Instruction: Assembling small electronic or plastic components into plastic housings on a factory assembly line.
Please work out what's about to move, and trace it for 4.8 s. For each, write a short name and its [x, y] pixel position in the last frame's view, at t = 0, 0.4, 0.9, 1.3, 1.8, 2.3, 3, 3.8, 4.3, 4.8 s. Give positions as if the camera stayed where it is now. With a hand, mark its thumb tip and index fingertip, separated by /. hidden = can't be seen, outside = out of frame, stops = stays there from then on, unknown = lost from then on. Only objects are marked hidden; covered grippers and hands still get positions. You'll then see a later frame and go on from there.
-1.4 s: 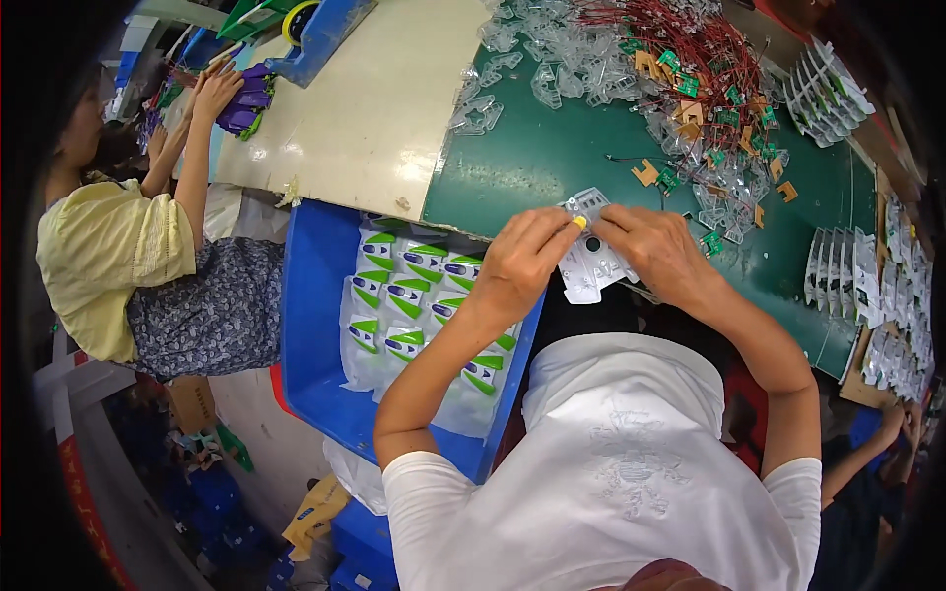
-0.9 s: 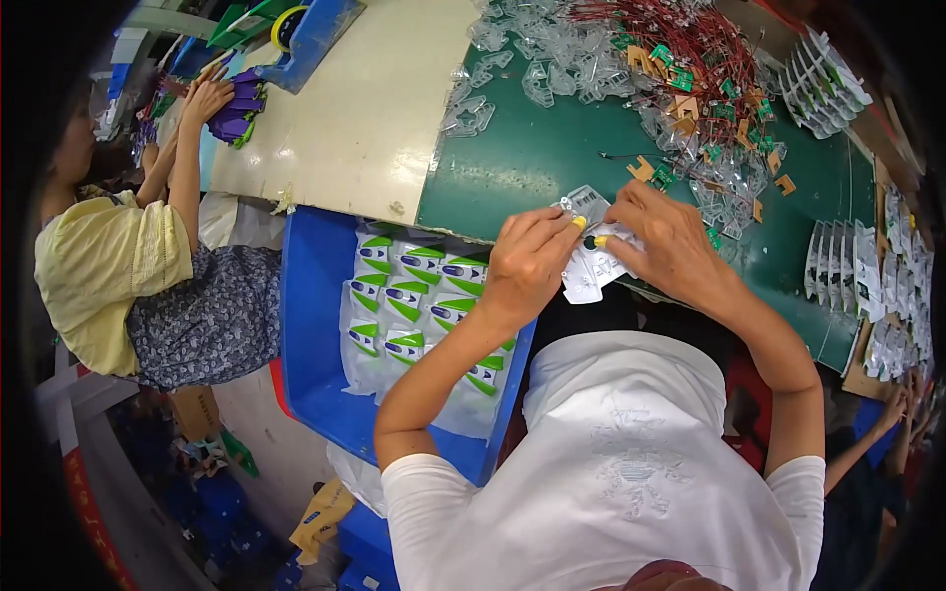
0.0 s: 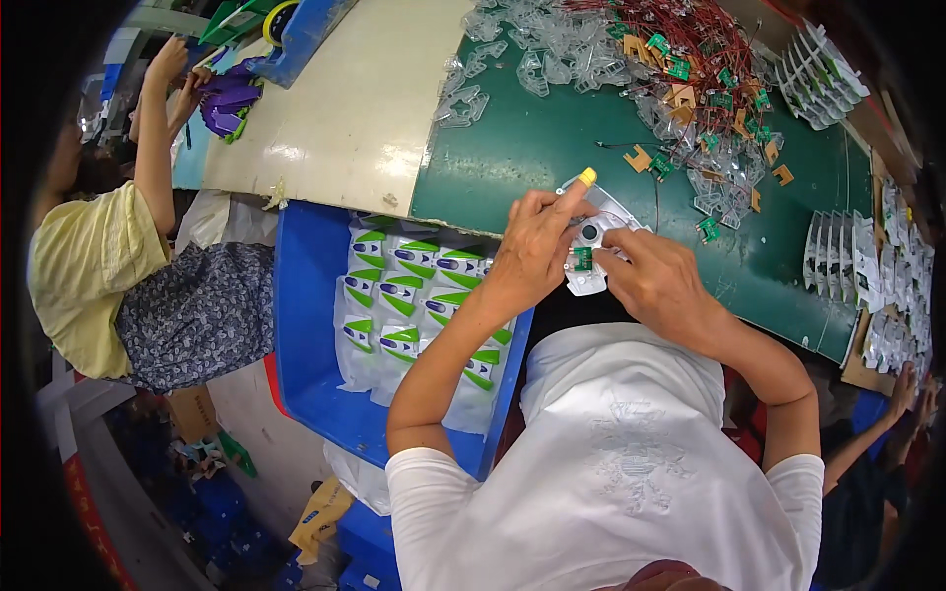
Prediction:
white plastic housing with green circuit board: [594, 241] [595, 242] [867, 263] [851, 244] [841, 235] [853, 113] hidden hidden hidden hidden
stack of white plastic housings: [838, 256] [838, 256] [838, 256] [838, 256] [828, 251] [837, 134] [849, 127] stops
white and green plastic housing: [358, 334] [358, 334] [358, 334] [358, 334] [358, 334] [358, 334] [358, 334] [358, 334] [358, 334] [348, 350]
left hand: [566, 231]/[585, 173] [564, 225]/[576, 177] [557, 224]/[558, 184] [574, 236]/[581, 201] [570, 240]/[576, 212] [568, 252]/[569, 227] [496, 284]/[485, 267] [426, 294]/[391, 322] [422, 283]/[383, 308] [361, 323]/[337, 360]
right hand: [618, 274]/[606, 258] [647, 251]/[650, 231] [886, 308]/[891, 301] [879, 307]/[878, 292] [821, 278]/[809, 279] [839, 168]/[830, 170] [764, 30]/[749, 3] outside outside unknown

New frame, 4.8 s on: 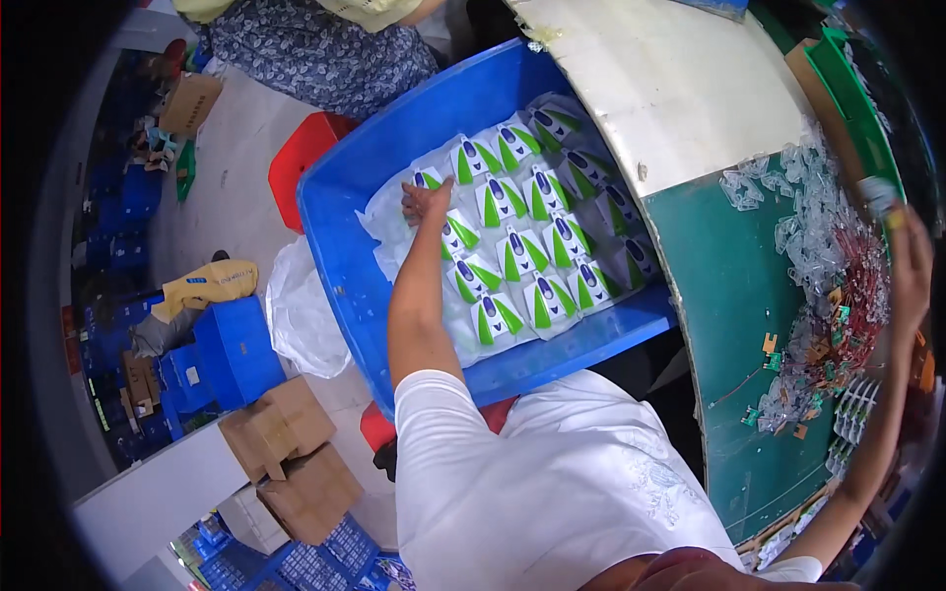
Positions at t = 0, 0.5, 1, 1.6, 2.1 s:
white and green plastic housing: [429, 186] [464, 226] [483, 194] [718, 284] [738, 302]
small gray plastic insert: hidden [745, 273] [730, 224] [796, 270] [734, 262]
left hand: [462, 180]/[409, 182] [493, 222]/[439, 220] [515, 210]/[448, 169] [671, 282]/[710, 236] [688, 298]/[739, 252]

